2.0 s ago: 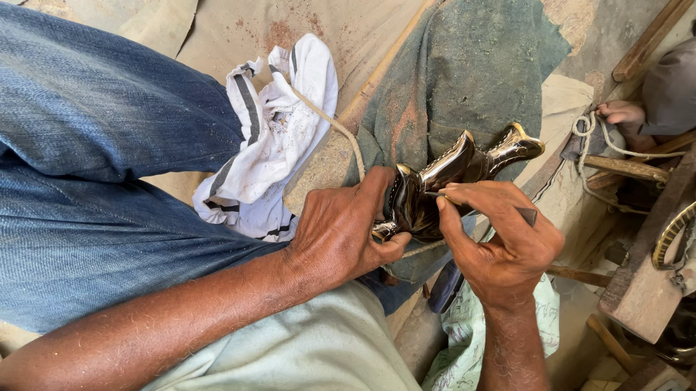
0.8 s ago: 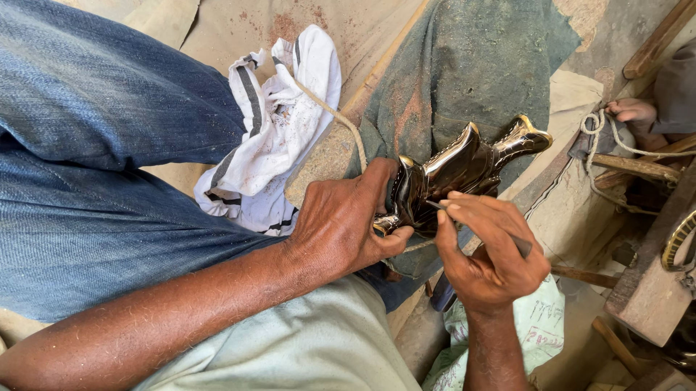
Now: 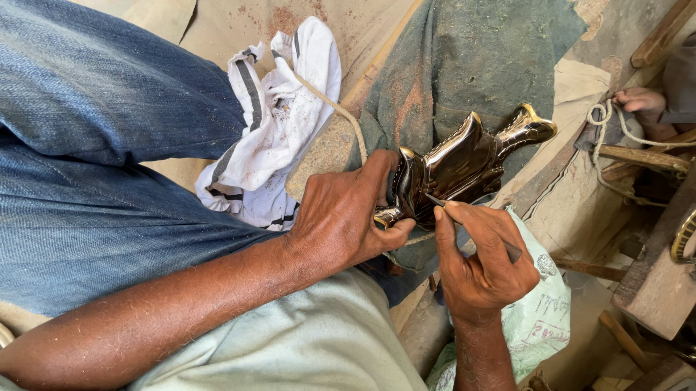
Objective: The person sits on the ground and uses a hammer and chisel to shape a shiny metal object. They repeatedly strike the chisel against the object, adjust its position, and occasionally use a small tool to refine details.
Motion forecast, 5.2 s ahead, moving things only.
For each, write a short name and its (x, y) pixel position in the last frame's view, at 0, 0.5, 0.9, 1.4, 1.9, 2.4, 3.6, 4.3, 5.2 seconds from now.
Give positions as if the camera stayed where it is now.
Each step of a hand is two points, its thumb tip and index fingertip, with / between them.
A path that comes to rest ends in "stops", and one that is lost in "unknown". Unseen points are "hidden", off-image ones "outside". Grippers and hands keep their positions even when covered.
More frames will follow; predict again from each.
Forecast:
small engraving tool with yellow band: (474, 226) (470, 233) (467, 240) (495, 181) (492, 177) (492, 196) (483, 219) (470, 259) (465, 253)
beige holding rope: (356, 124) (356, 124) (356, 124) (356, 124) (356, 124) (356, 124) (356, 124) (344, 156) (442, 198)
left hand: (409, 225)/(393, 164) (407, 222)/(392, 165) (408, 223)/(391, 166) (406, 227)/(389, 166) (407, 226)/(390, 164) (407, 227)/(389, 167) (407, 224)/(393, 161) (383, 255)/(388, 176) (452, 231)/(458, 229)
right hand: (438, 211)/(452, 204) (436, 218)/(445, 214) (431, 225)/(443, 222) (454, 176)/(470, 165) (450, 169)/(464, 158) (452, 184)/(463, 176) (445, 205)/(453, 201) (452, 233)/(486, 245) (453, 233)/(479, 241)

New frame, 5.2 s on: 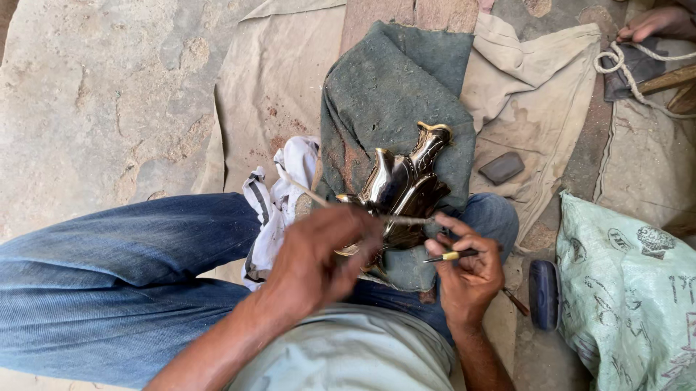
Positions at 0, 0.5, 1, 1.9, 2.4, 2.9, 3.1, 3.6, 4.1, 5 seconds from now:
shiny brass vase-shaped ornament: (400, 190) (408, 189) (379, 168) (372, 205) stops
small engraving tool with yellow band: (451, 256) (455, 224) (431, 247) hidden hidden hidden hidden hidden hidden hidden
dark steel chisel: hidden hidden hidden hidden (390, 254) (291, 187) (235, 152) (312, 121) (397, 105) (409, 101)
wooden mallet stick: hidden hidden hidden hidden hidden hidden hidden hidden (524, 252) (567, 121)
beige holding rope: (386, 218) (387, 184) (367, 201) (369, 190) (368, 225) stops
left hand: (372, 241)/(376, 238) (412, 254)/(400, 177) (384, 197)/(361, 155) (358, 221)/(362, 196) (368, 252)/(387, 224) (280, 211)/(300, 180) (256, 164)/(249, 144) (323, 144)/(322, 127) (391, 124)/(398, 91) (395, 120)/(408, 80)
right hand: (434, 243)/(457, 241) (438, 207)/(453, 211) (413, 225)/(433, 229) (390, 261)/(389, 237) (374, 277)/(371, 268) (464, 242)/(469, 233) (446, 217)/(448, 205) (454, 211)/(464, 188) (510, 248)/(516, 240) unknown

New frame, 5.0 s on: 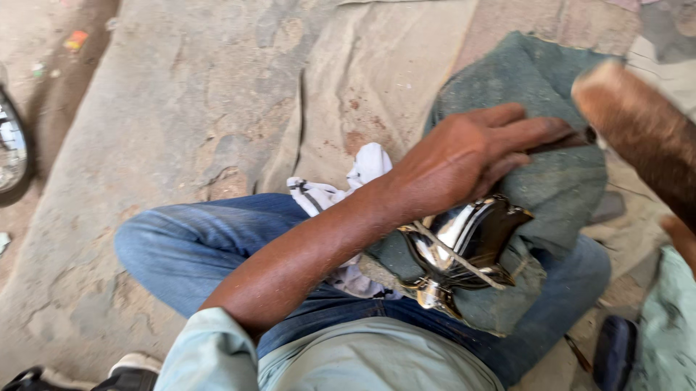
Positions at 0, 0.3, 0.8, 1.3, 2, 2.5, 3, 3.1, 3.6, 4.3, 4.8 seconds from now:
dark steel chisel: (560, 142) (546, 133) (524, 126) (513, 130) (512, 125) (529, 140) (531, 143) (546, 138) (581, 149) (532, 130) (483, 127)
wooden mallet stick: outside outside outside (658, 118) outside (683, 158) (642, 158) outside outside (694, 295) (663, 110)
left hand: (532, 159)/(569, 118) (522, 157)/(549, 116) (508, 159)/(520, 108) (500, 164)/(507, 112) (508, 150)/(516, 99) (521, 165)/(526, 122) (526, 162)/(536, 119) (530, 162)/(546, 121) (541, 162)/(586, 127) (530, 152)/(551, 113) (495, 153)/(478, 103)

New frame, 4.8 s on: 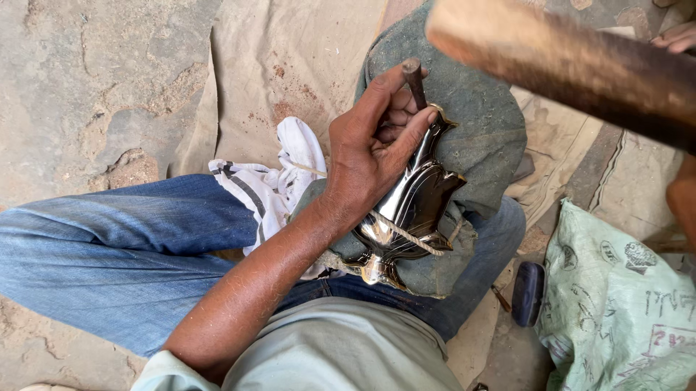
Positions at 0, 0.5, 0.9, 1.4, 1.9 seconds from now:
dark steel chisel: (418, 89) (411, 94) (425, 106) (478, 92) (501, 107)
wooden mallet stick: (571, 71) (514, 48) (529, 80) (660, 87) (611, 129)
left hand: (430, 117)/(411, 62) (432, 118)/(412, 82) (440, 126)/(423, 82) (462, 125)/(478, 75) (470, 131)/(504, 87)
right hand: (624, 153)/(638, 125) (640, 113)/(639, 59) (653, 120)/(637, 49) (617, 152)/(623, 107) (576, 195)/(592, 169)

